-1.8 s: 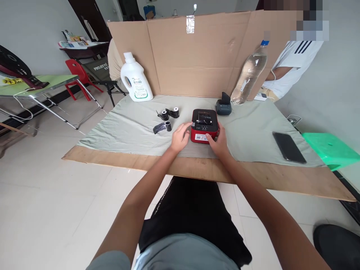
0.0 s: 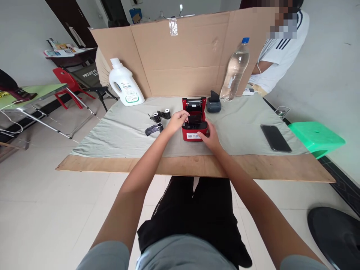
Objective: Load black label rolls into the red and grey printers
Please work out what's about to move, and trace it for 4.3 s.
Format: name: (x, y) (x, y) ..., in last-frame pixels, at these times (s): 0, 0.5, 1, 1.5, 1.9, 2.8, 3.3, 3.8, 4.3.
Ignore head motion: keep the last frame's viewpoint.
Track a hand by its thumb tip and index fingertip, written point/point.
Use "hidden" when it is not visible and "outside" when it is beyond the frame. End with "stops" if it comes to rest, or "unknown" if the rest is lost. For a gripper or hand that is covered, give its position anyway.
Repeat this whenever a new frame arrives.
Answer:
black label roll: (194, 117) (195, 117) (166, 105) (145, 113) (152, 126) (151, 124) stops
black label roll: (156, 117) (156, 117) (156, 117) (156, 117) (156, 117) (162, 107) (194, 113) (192, 120) (193, 120)
left hand: (189, 115)/(190, 119) (195, 122)/(194, 119) (171, 107)/(164, 104) (150, 115)/(145, 117) (157, 122)/(152, 126) (162, 111)/(168, 101) (188, 117)/(193, 109) (188, 129)/(191, 129) (192, 132)/(197, 132)
right hand: (198, 132)/(204, 119) (198, 133)/(204, 119) (198, 133)/(204, 119) (198, 133)/(204, 119) (198, 133)/(204, 119) (204, 125)/(204, 119) (191, 108)/(188, 105) (189, 119)/(186, 122) (194, 118)/(187, 119)

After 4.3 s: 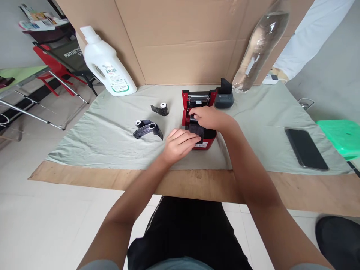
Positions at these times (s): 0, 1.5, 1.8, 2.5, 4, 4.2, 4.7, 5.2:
black label roll: (196, 122) (197, 129) (198, 129) hidden hidden hidden hidden hidden
left hand: (194, 141)/(201, 140) (198, 139)/(206, 137) (202, 139)/(210, 137) (192, 124)/(192, 117) (190, 126)/(191, 127) (189, 123)/(189, 125) (184, 127)/(188, 116) (192, 133)/(184, 115)
right hand: (197, 118)/(188, 119) (207, 91)/(208, 104) (207, 94)/(210, 105) (203, 105)/(210, 118) (209, 97)/(213, 114) (210, 97)/(213, 113) (203, 106)/(210, 118) (208, 121)/(211, 111)

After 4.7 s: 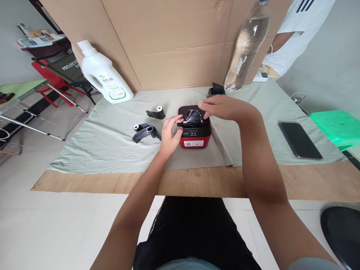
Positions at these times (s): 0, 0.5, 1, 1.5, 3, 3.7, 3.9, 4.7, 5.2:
red label printer: (195, 128) (192, 126) (190, 92) hidden (187, 94) stops
small grey printer: (216, 92) (216, 92) (216, 92) (213, 92) (200, 131) (201, 134) (201, 133) (202, 131) (202, 135)
left hand: (181, 127)/(184, 117) (188, 133)/(180, 116) (185, 96)/(182, 85) unknown
right hand: (196, 106)/(204, 117) (202, 120)/(205, 111) (191, 103)/(195, 88) (208, 98)/(219, 85) (193, 141)/(211, 115) (201, 135)/(217, 111) (203, 133)/(217, 112) (207, 127)/(203, 125) (207, 122)/(205, 118)

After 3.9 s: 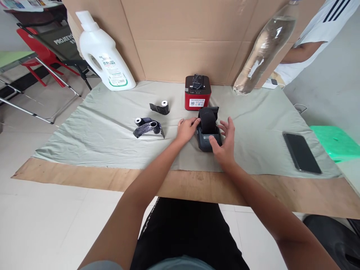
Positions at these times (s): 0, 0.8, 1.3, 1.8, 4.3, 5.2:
black label roll: (138, 122) (138, 122) (138, 122) (138, 122) (189, 92) (207, 124)
black label roll: (208, 121) (209, 127) (210, 118) (199, 117) (158, 116) (158, 116)
left hand: (200, 119)/(201, 125) (204, 131)/(205, 134) (198, 119)/(199, 120) (195, 119)/(196, 114) (195, 118)/(194, 115) (201, 128)/(201, 121)
right hand: (211, 136)/(228, 116) (213, 129)/(209, 126) (216, 125)/(214, 120) (198, 119)/(198, 116) (186, 95)/(193, 89) (210, 129)/(207, 127)

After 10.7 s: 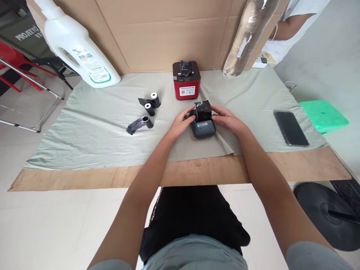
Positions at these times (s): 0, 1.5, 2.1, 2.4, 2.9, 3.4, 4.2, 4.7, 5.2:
red label printer: (187, 80) (187, 80) (187, 80) (187, 80) (187, 80) (187, 80) (187, 80) (187, 79) (188, 103)
small grey printer: (203, 125) (203, 125) (203, 125) (203, 125) (203, 126) (202, 125) (213, 81) stops
left hand: (195, 116)/(197, 107) (193, 120)/(195, 106) (193, 118)/(195, 106) (192, 117)/(196, 107) (196, 120)/(196, 108) (192, 117)/(192, 105) (191, 124)/(193, 109) (179, 95)/(177, 80) (178, 128)/(177, 100)
right hand: (211, 118)/(205, 106) (207, 119)/(212, 119) (208, 116)/(215, 117) (208, 117)/(210, 112) (205, 112)/(201, 108) (201, 125)/(210, 106) (204, 92)/(227, 72) (192, 89)/(202, 72) (190, 117)/(198, 92)

